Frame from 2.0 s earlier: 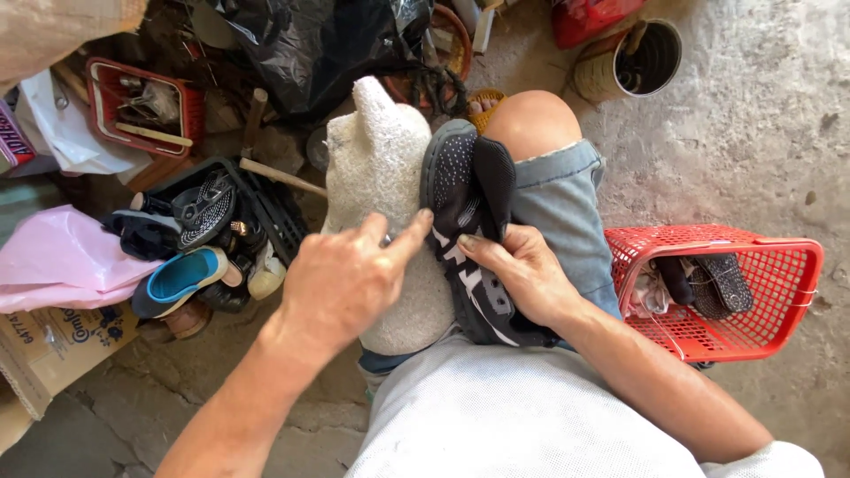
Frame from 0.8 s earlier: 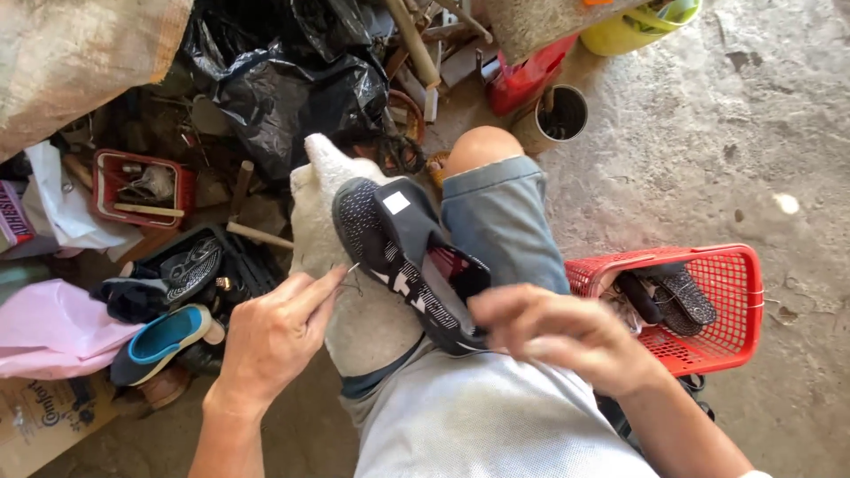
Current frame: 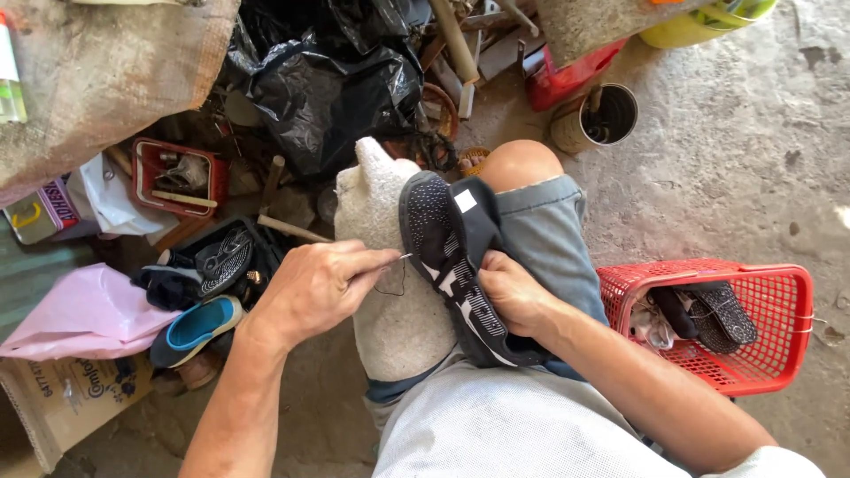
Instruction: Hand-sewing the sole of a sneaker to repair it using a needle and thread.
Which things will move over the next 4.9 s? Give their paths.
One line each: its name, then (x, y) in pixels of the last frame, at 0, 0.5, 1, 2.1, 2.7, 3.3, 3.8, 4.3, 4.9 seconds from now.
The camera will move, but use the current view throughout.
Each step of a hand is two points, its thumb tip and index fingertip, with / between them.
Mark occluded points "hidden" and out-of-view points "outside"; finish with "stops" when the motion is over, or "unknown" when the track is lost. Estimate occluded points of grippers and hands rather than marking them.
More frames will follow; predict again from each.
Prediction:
sewing awl needle: (390, 262) (403, 254) (350, 279) (389, 272) (401, 286) (295, 324) (364, 313) (384, 289) (359, 286)
black thread: (394, 281) (402, 276) (382, 263) (400, 265) (419, 266) (390, 263) (385, 260) (401, 261) (406, 270)
left hand: (383, 264)/(401, 257) (396, 256)/(413, 253) (393, 284)/(337, 291) (409, 277)/(403, 254) (397, 256)/(404, 293) (321, 295)/(319, 281) (393, 276)/(394, 265) (402, 270)/(406, 264) (391, 289)/(394, 285)
right hand: (445, 274)/(439, 281) (457, 279)/(457, 278) (485, 288)/(478, 282) (426, 277)/(402, 215) (435, 267)/(408, 198) (529, 288)/(525, 275) (516, 312)/(534, 322) (506, 286)/(496, 268) (515, 304)/(499, 278)

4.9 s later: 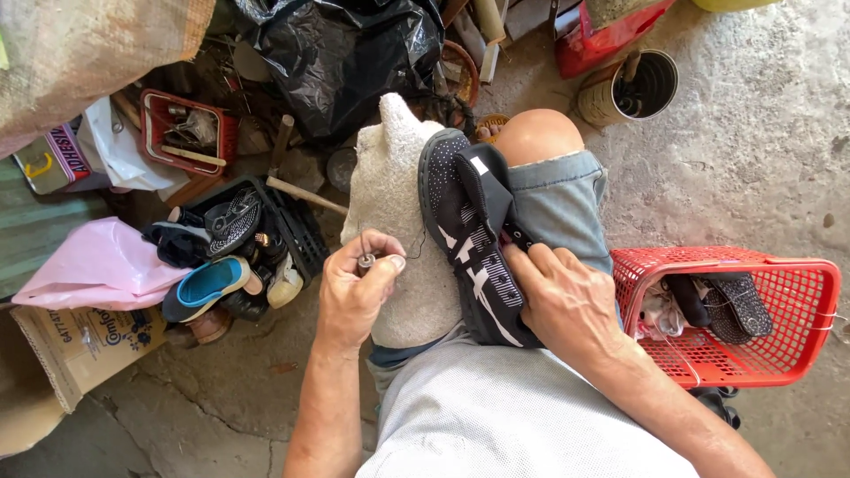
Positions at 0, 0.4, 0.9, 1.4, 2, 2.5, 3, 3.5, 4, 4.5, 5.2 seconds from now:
sewing awl needle: (365, 259) (343, 240) (328, 263) (348, 253) (368, 285) (378, 298) (367, 330) (411, 279) (329, 299) (337, 265) (406, 263)
black thread: (414, 246) (408, 236) (397, 231) (410, 247) (419, 247) (405, 254) (403, 254) (410, 253) (405, 240) (409, 232) (426, 234)
left hand: (399, 264)/(402, 259) (384, 232)/(384, 222) (353, 234)/(352, 220) (376, 231)/(376, 216) (403, 273)/(410, 276) (397, 274)/(387, 309) (405, 296)/(412, 272) (432, 266)/(424, 249) (369, 281)/(380, 293) (373, 246)/(383, 262) (443, 246)/(431, 240)
right hand: (526, 287)/(512, 260) (537, 290)/(546, 267) (557, 264)/(557, 253) (645, 342)/(648, 338) (443, 268)/(426, 198) (462, 250)/(457, 186) (533, 304)/(523, 286) (527, 312)/(522, 294) (494, 302)/(515, 325) (639, 296)/(665, 331) (567, 319)/(548, 297)

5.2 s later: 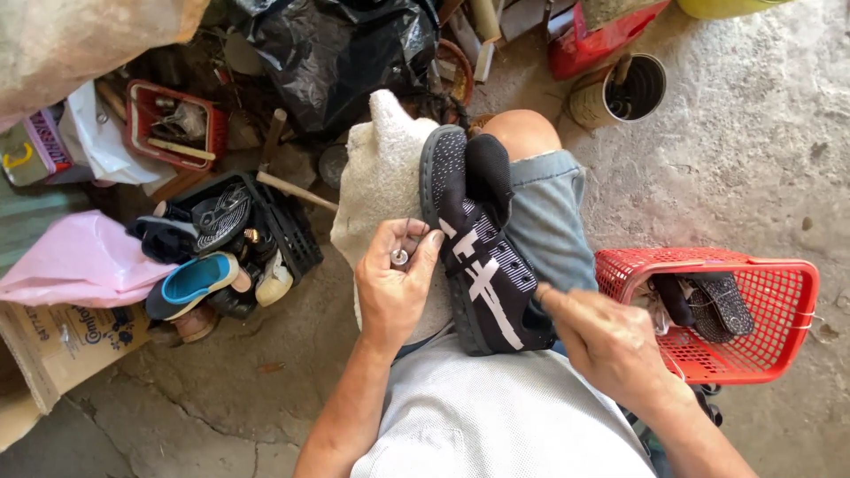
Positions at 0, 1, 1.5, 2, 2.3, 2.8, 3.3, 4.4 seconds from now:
black sneaker with white stripes: (481, 246) (481, 246) (464, 244) (471, 233) stops
sewing awl needle: (400, 254) (369, 263) (393, 254) (403, 238) (405, 236) (410, 228) (387, 244) (403, 236)
black thread: (420, 226) (411, 224) (385, 216) stops
left hand: (437, 237)/(425, 231) (399, 248)/(404, 243) (387, 294)/(384, 252) (382, 271)/(399, 241) (382, 269)/(402, 239) (381, 267)/(413, 224) (389, 255)/(424, 218) (404, 247)/(429, 214)
right hand: (560, 311)/(541, 288) (542, 336)/(525, 295) (469, 254)/(456, 235) (483, 249)/(472, 227) (483, 249)/(470, 224) (477, 252)/(462, 238) (475, 254)/(460, 252) (471, 249)/(454, 245)

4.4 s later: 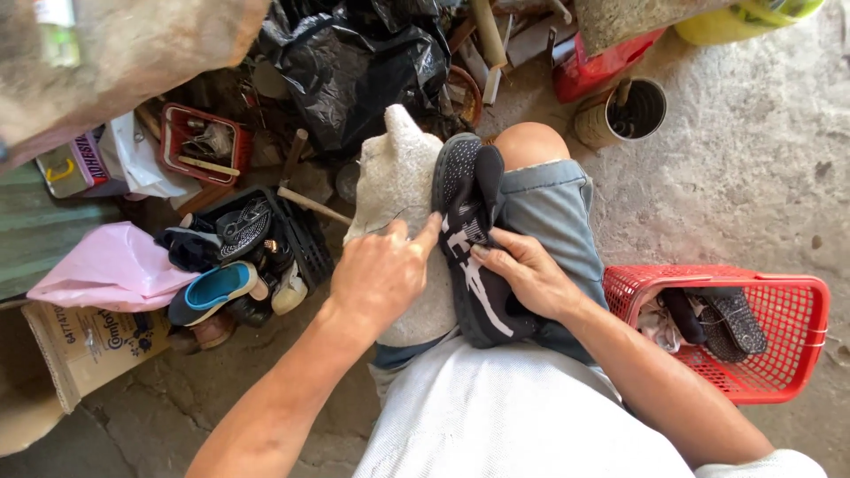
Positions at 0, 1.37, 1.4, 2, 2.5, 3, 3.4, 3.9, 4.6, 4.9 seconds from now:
black sneaker with white stripes: (478, 243) (485, 272) (485, 272) (485, 258) (486, 256) (489, 254) (494, 248) stops
sewing awl needle: (414, 242) (418, 253) (421, 250) (433, 239) (435, 233) (437, 234) (304, 263) (365, 265) (389, 291) (355, 332)
black thread: (398, 223) (398, 223) (398, 223) (416, 217) (417, 216) (419, 214) (404, 227) (420, 221) (410, 218) (409, 216)
left hand: (416, 251)/(439, 221) (413, 260)/(421, 254) (414, 259)/(422, 252) (432, 245)/(435, 237) (431, 229)/(431, 241) (444, 242)/(425, 247) (355, 268)/(304, 261) (414, 270)/(397, 245) (412, 270)/(396, 307) (386, 301)/(364, 344)
right hand: (479, 255)/(462, 252) (647, 399)/(611, 400) (620, 371)/(589, 371) (486, 247)/(476, 242) (473, 262)/(465, 260) (491, 260)/(492, 266) (494, 262)/(490, 267) (630, 289)/(629, 252) (447, 247)/(439, 188) (463, 255)/(462, 190)

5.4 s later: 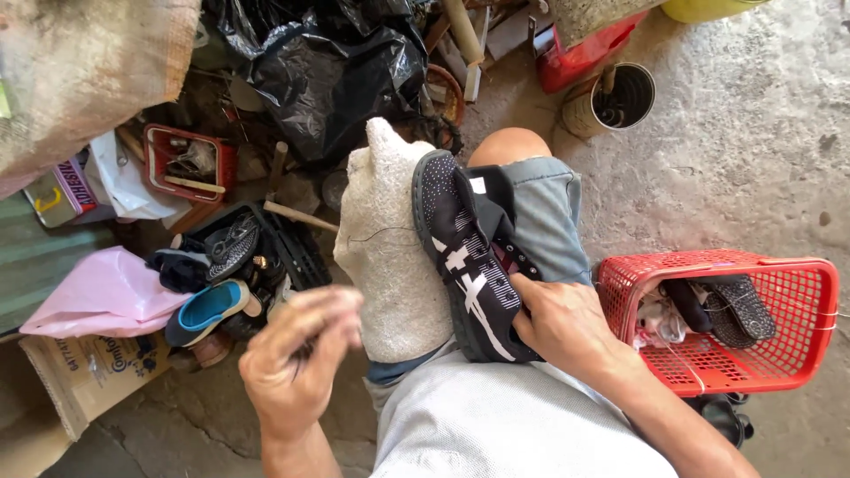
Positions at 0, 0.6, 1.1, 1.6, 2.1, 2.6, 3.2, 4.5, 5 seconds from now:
sewing awl needle: (303, 353) (309, 366) (354, 306) (356, 321) (341, 288) (395, 296) (414, 306) (403, 268) (406, 265)
black thread: (381, 232) (382, 235) (385, 241) (407, 254) (410, 264) hidden hidden (384, 253) (384, 253)
left hand: (349, 319)/(350, 305) (348, 344)/(346, 313) (377, 279)/(361, 241) (388, 309)/(390, 314) (357, 275)/(362, 280) (419, 265)/(421, 256) (420, 262)/(423, 254) (383, 306)/(397, 271) (385, 304)/(400, 267)
right hand: (525, 312)/(513, 283) (525, 289)/(533, 259) (585, 323)/(601, 351) (581, 306)/(571, 279) (602, 309)/(611, 332) (537, 288)/(512, 280) (510, 325)/(510, 326) (472, 250)/(463, 257) (471, 251)/(462, 257)

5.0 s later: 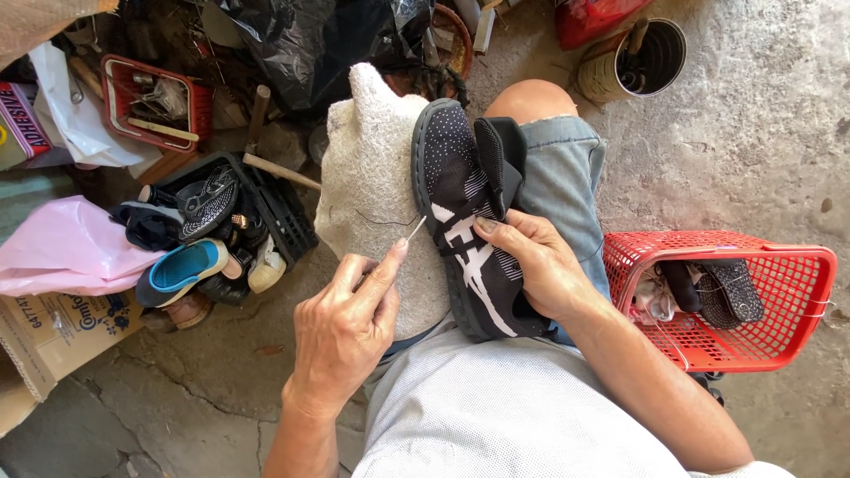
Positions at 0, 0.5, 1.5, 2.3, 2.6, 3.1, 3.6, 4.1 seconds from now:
black sneaker with white stripes: (473, 226) (474, 226) (464, 249) (464, 249) (464, 249) (470, 229) (476, 230) (483, 230)
sewing awl needle: (408, 239) (398, 241) (391, 244) (390, 247) (403, 230) (413, 221) (421, 214) (282, 291)
black thread: (385, 220) (385, 220) (385, 220) (385, 220) hidden hidden hidden (384, 238)
left hand: (382, 280)/(402, 241) (379, 264)/(418, 224) (384, 259)/(389, 252) (384, 258)/(385, 258) (389, 240)/(396, 240) (404, 223)/(403, 231) (421, 233)/(416, 230) (335, 295)/(273, 314)
right hand: (481, 225)/(470, 232) (465, 249)/(472, 268) (611, 276)/(609, 263) (534, 329)/(529, 326) (526, 293)/(507, 294) (456, 233)/(457, 242) (478, 265)/(482, 239) (503, 260)/(513, 263)

